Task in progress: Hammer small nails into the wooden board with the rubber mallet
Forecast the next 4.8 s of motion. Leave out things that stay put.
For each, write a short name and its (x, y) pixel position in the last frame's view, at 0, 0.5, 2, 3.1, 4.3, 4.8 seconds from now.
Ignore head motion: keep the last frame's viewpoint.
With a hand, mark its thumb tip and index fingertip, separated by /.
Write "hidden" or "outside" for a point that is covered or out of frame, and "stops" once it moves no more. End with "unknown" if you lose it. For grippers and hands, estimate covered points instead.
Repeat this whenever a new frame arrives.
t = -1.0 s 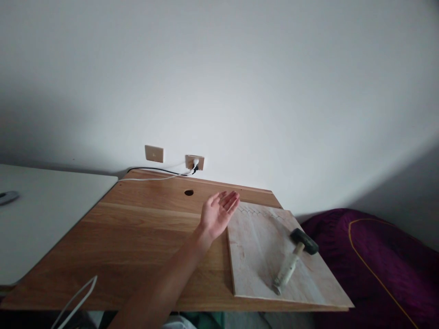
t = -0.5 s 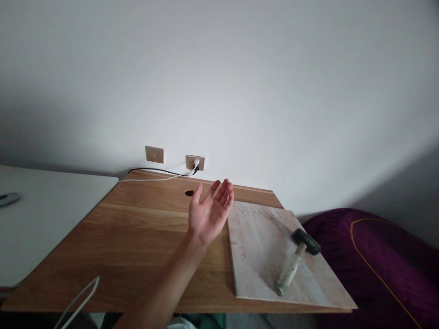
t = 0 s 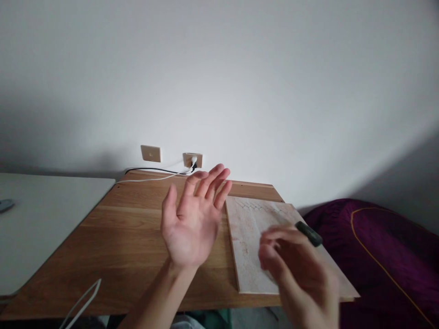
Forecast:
pale wooden board: (264, 228) (264, 228) (271, 245) (196, 248) (195, 240) (195, 240)
left hand: (172, 180)/(205, 176) (160, 245)/(223, 211) (239, 203)/(235, 198) (171, 205)/(169, 200) (170, 214)/(177, 212) (167, 215)/(175, 209)

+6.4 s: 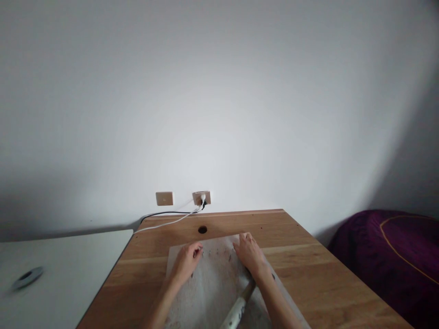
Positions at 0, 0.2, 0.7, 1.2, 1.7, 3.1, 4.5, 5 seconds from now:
left hand: (200, 251)/(203, 252) (198, 254)/(203, 250) (196, 255)/(202, 256) (199, 255)/(199, 258) (205, 256)/(201, 267) (204, 254)/(206, 255) stops
right hand: (237, 244)/(239, 239) (238, 244)/(238, 243) (243, 244)/(237, 236) (244, 243)/(239, 236) (242, 242)/(239, 241) (244, 244)/(247, 244) (223, 253)/(218, 252) (213, 254)/(216, 249)

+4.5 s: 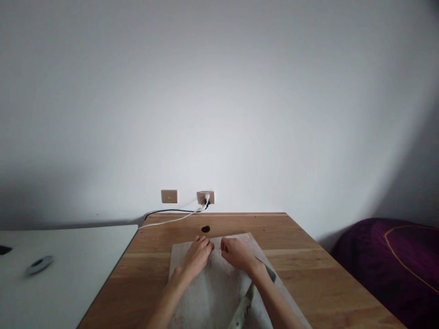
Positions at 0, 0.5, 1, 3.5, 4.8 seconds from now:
pale wooden board: (222, 283) (222, 283) (222, 283) (137, 293) (140, 291)
bunch of small nails: (212, 248) (212, 249) hidden (203, 267) (203, 267)
left hand: (207, 247)/(212, 252) (209, 246)/(211, 250) (215, 246)/(214, 249) outside/(126, 316) (75, 296)/(74, 295)
right hand: (226, 251)/(221, 250) (216, 252)/(219, 248) (224, 251)/(220, 250) (197, 299)/(190, 292) (201, 301)/(191, 290)

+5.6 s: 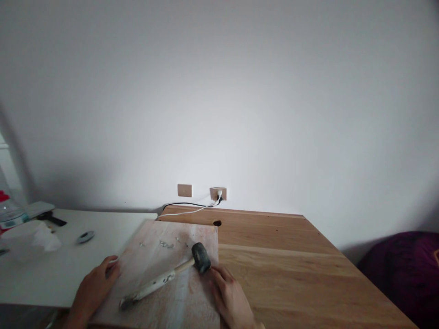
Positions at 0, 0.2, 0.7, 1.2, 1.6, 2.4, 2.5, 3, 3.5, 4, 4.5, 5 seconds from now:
pale wooden board: (167, 270) (183, 271) (220, 273) (223, 276) stops
black-headed rubber mallet: (178, 270) (178, 270) (178, 270) (178, 270) (178, 270) (178, 270) (178, 270) (178, 270) (178, 270) (178, 270) (245, 286) (249, 279)
left hand: (116, 263)/(118, 261) (134, 263)/(137, 259) (176, 261)/(179, 258) (175, 262)/(178, 259) (173, 264)/(177, 257) (174, 263)/(177, 258) (175, 263)/(177, 258) (174, 264)/(177, 258) (188, 268)/(190, 266) (188, 267)/(190, 268) (196, 268)/(200, 261) (212, 266)/(215, 243)
right hand: (214, 282)/(205, 274) (231, 277)/(224, 279) (279, 275)/(274, 277) (279, 274)/(274, 273) (279, 273)/(273, 274) (279, 273)/(274, 274) (280, 273)/(274, 274) (279, 273)/(274, 273) (278, 272)/(273, 273) (278, 272)/(274, 273) (268, 277)/(261, 265) (240, 283)/(239, 292)

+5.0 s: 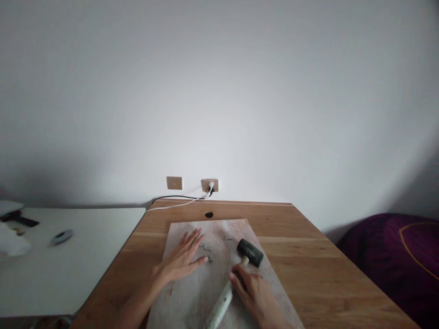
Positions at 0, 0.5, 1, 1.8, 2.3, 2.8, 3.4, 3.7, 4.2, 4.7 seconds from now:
black-headed rubber mallet: (238, 272) (244, 271) (244, 271) (244, 272) (246, 272) (248, 269) (247, 269) (246, 269) (251, 269) (257, 253)
left hand: (201, 259)/(204, 236) (236, 253)/(237, 241) (217, 262)/(225, 251) (217, 259)/(231, 250) (224, 250)/(233, 254) (234, 228)/(236, 227) (235, 230)/(239, 230) stops
right hand: (230, 274)/(228, 282) (241, 270)/(235, 273) (239, 270)/(234, 277) (241, 271)/(234, 273) (243, 269)/(239, 279) (246, 267)/(242, 272) (244, 267)/(241, 276) (242, 267)/(241, 277) (248, 277)/(243, 267) (250, 254)/(254, 244)

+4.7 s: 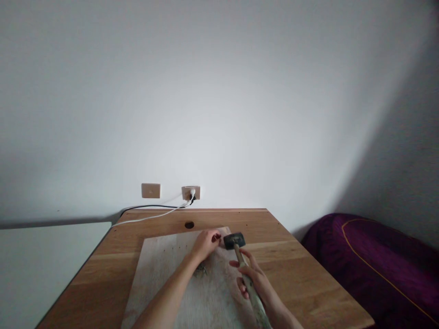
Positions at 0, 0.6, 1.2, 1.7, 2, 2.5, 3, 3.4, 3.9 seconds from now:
right hand: (236, 265)/(239, 253) (242, 267)/(239, 254) (243, 272)/(238, 257) stops

